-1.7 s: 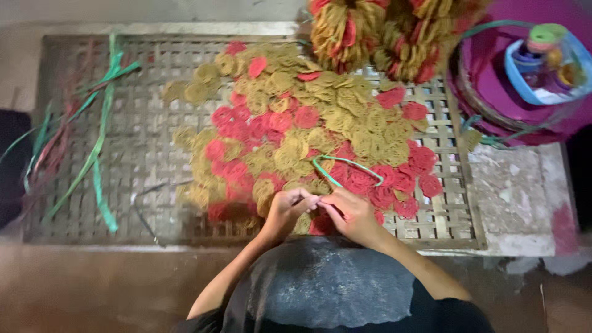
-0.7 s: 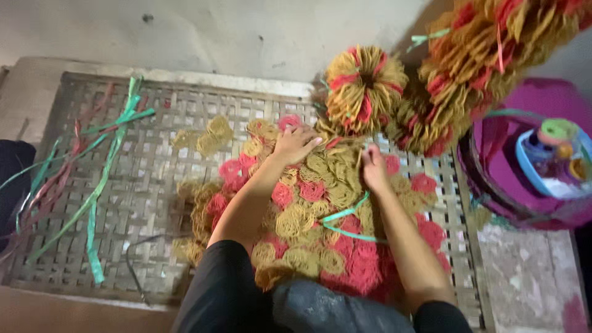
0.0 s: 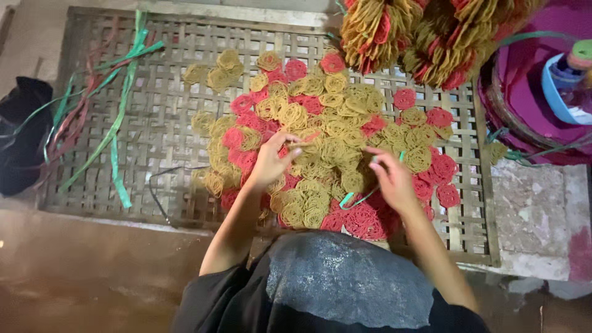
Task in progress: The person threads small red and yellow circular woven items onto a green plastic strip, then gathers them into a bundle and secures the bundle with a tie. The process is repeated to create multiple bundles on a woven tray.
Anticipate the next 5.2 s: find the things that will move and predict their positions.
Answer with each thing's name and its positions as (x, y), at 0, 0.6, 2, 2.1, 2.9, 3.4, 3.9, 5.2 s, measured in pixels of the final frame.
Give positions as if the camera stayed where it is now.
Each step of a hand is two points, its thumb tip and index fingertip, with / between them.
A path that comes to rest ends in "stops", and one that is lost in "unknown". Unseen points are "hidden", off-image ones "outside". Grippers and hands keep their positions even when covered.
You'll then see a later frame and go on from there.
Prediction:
green plastic strip: (363, 197) (397, 219) (373, 224) (401, 240) (375, 244) (365, 234) stops
stack of yellow woven discs: hidden (324, 173) (374, 194) (397, 197) (374, 208) (358, 201) (360, 204) (363, 203)
left hand: (299, 149)/(300, 137) (321, 171)/(327, 169) (361, 188)/(364, 187) (381, 191)/(386, 190) (374, 200)/(376, 197) (323, 165)/(313, 143) (341, 179)/(347, 165) (324, 177)/(327, 168)
right hand: (373, 165)/(375, 165) (344, 183)/(347, 181) (387, 197)/(388, 189) (425, 203)/(422, 195) (378, 204)/(384, 185) (373, 189)/(370, 187) (360, 194)/(360, 190) (383, 196)/(383, 192)

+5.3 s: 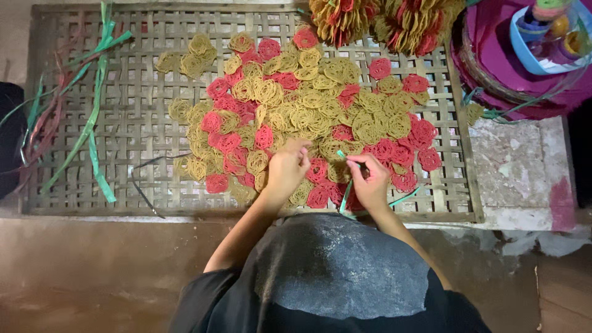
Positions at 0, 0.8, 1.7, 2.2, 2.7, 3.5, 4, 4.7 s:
green plastic strip: (345, 200) (346, 202) (351, 198) (355, 192) (357, 194) (350, 194) (347, 199) (356, 188)
stack of yellow woven discs: (339, 171) (338, 176) (345, 175) (373, 166) (374, 166) (348, 173) (341, 176) (369, 167)
yellow woven disc: hidden (308, 144) (354, 149) (375, 148) (375, 152) hidden hidden hidden
left hand: (305, 153)/(309, 146) (310, 146)/(311, 138) (345, 155)/(352, 141) (367, 147)/(378, 141) (367, 146)/(371, 143) (332, 163)/(333, 160) (334, 160)/(338, 147) (364, 146)/(378, 139)
right hand: (351, 162)/(352, 158) (342, 162)/(344, 159) (357, 164)/(354, 154) (381, 146)/(381, 138) (378, 153)/(379, 145) (359, 163)/(358, 158) (344, 163)/(350, 162) (353, 200)/(346, 190)

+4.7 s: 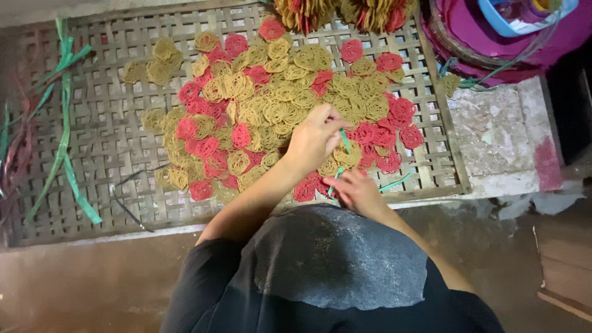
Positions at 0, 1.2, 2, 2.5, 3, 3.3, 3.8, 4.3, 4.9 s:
green plastic strip: (337, 178) (369, 137) (375, 133) (374, 133) (374, 132) (374, 133) (378, 133) (379, 133) (395, 161)
stack of yellow woven discs: (347, 154) (317, 165) (319, 158) (317, 161) (316, 163) (318, 161) (327, 162) (328, 161) (329, 156)
yellow woven disc: hidden hidden (301, 126) (309, 132) (312, 132) (319, 131) (330, 141) (331, 142) (334, 144)
left hand: (337, 134)/(349, 126) (312, 148)/(317, 143) (291, 124)/(301, 119) (302, 139)/(307, 129) (306, 143)/(307, 144) (309, 138)/(314, 129) (321, 144)/(327, 137) (324, 148)/(329, 129) (324, 131)/(323, 129)
right hand: (337, 189)/(328, 180) (320, 148)/(321, 142) (320, 136)/(322, 135) (319, 137)/(323, 137) (317, 138)/(322, 138) (320, 136)/(323, 134) (336, 144)/(339, 133) (345, 146)/(345, 141) (356, 147)/(349, 137)

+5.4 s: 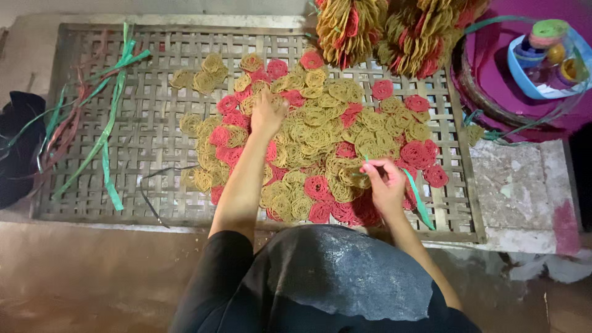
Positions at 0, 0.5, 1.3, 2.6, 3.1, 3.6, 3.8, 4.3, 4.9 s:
stack of yellow woven discs: (350, 176) (342, 178) (344, 183) (344, 177) (341, 185) (351, 179) (348, 182) (344, 182) (341, 183)
yellow woven disc: hidden (320, 143) (344, 164) hidden hidden hidden hidden hidden hidden
yellow woven disc: hidden hidden hidden (308, 142) (326, 154) (352, 170) hidden hidden hidden
yellow woven disc: hidden hidden hidden hidden hidden hidden hidden (324, 148) (340, 156)
left hand: (294, 91)/(264, 70) (307, 133)/(319, 129) (339, 165)/(347, 155) (300, 128)/(307, 120) (318, 151)/(328, 144) (345, 158)/(353, 151) (352, 155)/(360, 144) (316, 139)/(327, 135) (327, 158)/(341, 149)
right hand: (367, 167)/(366, 165) (347, 160)/(347, 160) (349, 165)/(351, 164) (350, 161)/(351, 159) (339, 160)/(340, 161) (368, 159)/(370, 151) (360, 164)/(359, 157) (347, 162)/(348, 161) (343, 163)/(347, 162)

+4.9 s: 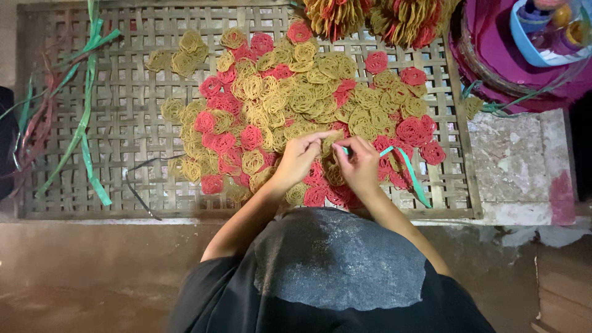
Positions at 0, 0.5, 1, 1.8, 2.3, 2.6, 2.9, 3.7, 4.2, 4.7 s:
stack of yellow woven discs: (334, 167) (343, 167) (335, 165) (332, 166) (327, 167) (324, 168) (323, 169) (347, 164) (344, 162) (340, 166)
yellow woven disc: (332, 140) (347, 153) hidden hidden hidden hidden hidden hidden hidden hidden
red woven disc: (314, 173) (314, 173) (314, 173) (314, 173) (304, 167) (307, 150) (316, 150) (344, 155) (343, 159) (339, 162)
left hand: (319, 142)/(333, 132) (346, 141)/(356, 134) (313, 140)/(316, 132) (256, 126)/(258, 112) (309, 175)/(310, 153) (299, 143)/(301, 144) (306, 146)/(313, 144) (336, 154)/(346, 145) (309, 178)/(323, 171) (314, 184)/(320, 177)
right hand: (335, 146)/(339, 145) (355, 145)/(354, 139) (342, 147)/(343, 148) (341, 149)/(343, 148) (335, 152)/(336, 150) (325, 154)/(328, 154) (323, 153)/(327, 153) (355, 155)/(362, 140) (361, 150)/(356, 147) (351, 154)/(347, 147)

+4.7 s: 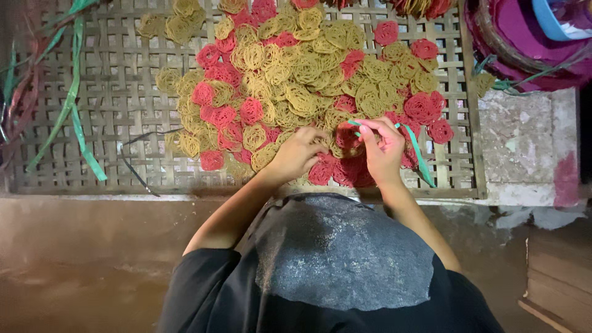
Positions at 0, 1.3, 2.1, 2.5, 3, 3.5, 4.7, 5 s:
stack of yellow woven discs: (348, 141) (334, 153) hidden hidden hidden (343, 148) hidden hidden
red woven disc: hidden (331, 130) (331, 125) (333, 127) (333, 128) (344, 141) hidden hidden
left hand: (319, 161)/(325, 154) (319, 125)/(326, 121) (325, 137)/(329, 116) (325, 137)/(329, 118) (328, 138)/(332, 121) (338, 126)/(346, 123) (303, 120)/(313, 111) (312, 123)/(318, 109)
right hand: (361, 128)/(356, 121) (335, 135)/(341, 133) (338, 134)/(340, 131) (336, 135)/(340, 131) (336, 138)/(339, 133) (346, 132)/(350, 116) (334, 135)/(331, 125) (332, 131)/(337, 130)

